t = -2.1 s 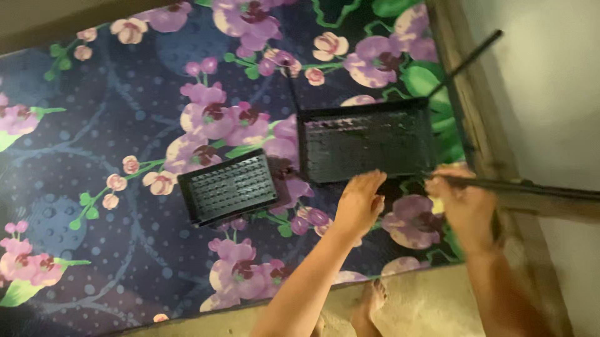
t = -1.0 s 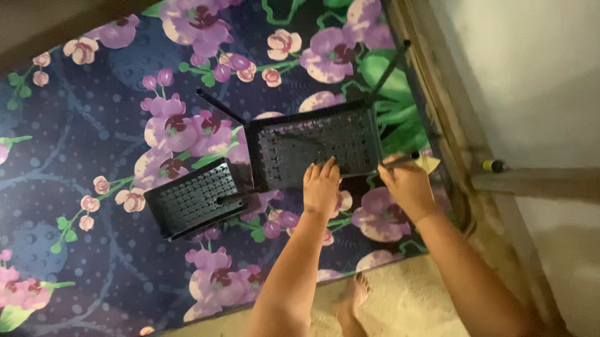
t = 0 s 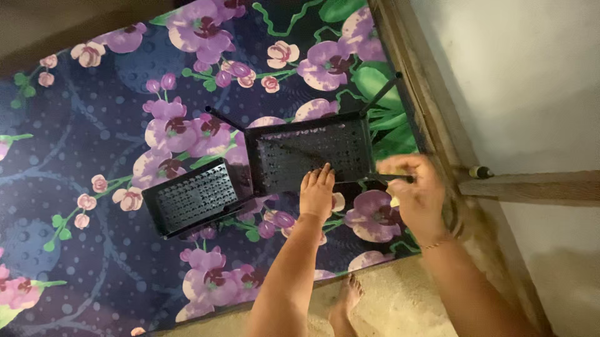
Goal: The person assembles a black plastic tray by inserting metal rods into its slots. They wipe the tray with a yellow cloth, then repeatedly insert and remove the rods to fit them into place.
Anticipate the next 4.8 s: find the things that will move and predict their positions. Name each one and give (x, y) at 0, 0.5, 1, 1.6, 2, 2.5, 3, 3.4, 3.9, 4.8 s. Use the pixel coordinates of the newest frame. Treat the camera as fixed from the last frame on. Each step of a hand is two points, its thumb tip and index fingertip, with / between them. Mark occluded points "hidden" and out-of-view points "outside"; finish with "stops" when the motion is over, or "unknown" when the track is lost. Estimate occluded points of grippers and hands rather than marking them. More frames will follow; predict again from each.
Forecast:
black rod: (392, 178) (377, 178) (380, 180) (382, 177) (387, 180) (381, 177) (396, 178) (392, 178) (394, 178) (411, 163)
left hand: (329, 196)/(332, 170) (330, 191)/(334, 172) (332, 194)/(335, 174) (327, 194)/(330, 170) (336, 184)/(335, 172) (335, 183)/(333, 175) (340, 183)/(337, 179) (339, 185)/(337, 175) (347, 185)/(341, 173) (225, 237)/(223, 230)
right hand: (392, 181)/(396, 173) (402, 175)/(401, 191) (396, 189)/(399, 192) (406, 166)/(401, 159) (411, 168)/(406, 166) (407, 189)/(410, 186) (414, 191)/(418, 191) (406, 189)/(409, 191) (412, 182)/(415, 186) (274, 249)/(279, 245)

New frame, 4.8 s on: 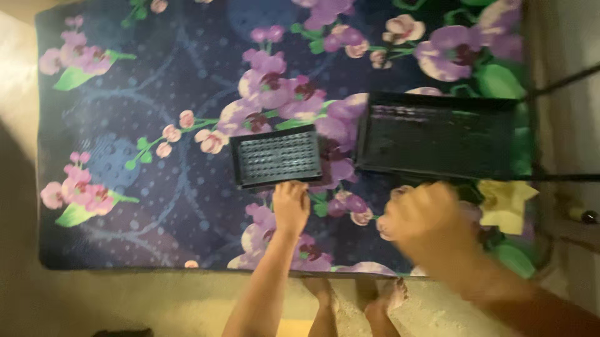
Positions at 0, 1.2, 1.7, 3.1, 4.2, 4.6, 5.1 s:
black perforated plastic tray: (277, 156) (287, 154) (251, 179) (505, 129) (558, 128) stops
left hand: (304, 195)/(305, 188) (246, 180)/(230, 175) (173, 225)/(174, 207) (378, 151)/(377, 123) (395, 180)/(397, 168) stops
right hand: (388, 223)/(398, 221) (338, 161)/(343, 164) (346, 201)/(354, 185) outside (411, 196)/(387, 170) (415, 202)/(389, 180) (417, 201)/(393, 177)

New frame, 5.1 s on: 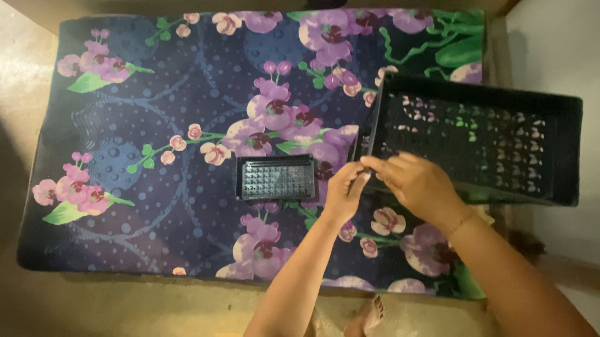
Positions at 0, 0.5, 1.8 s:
black perforated plastic tray: (473, 139) (476, 142) (487, 149)
left hand: (367, 176)/(367, 170) (368, 176)/(367, 167) (383, 106)/(390, 93)
right hand: (382, 180)/(366, 159) (379, 180)/(365, 153) (384, 84)/(395, 86)

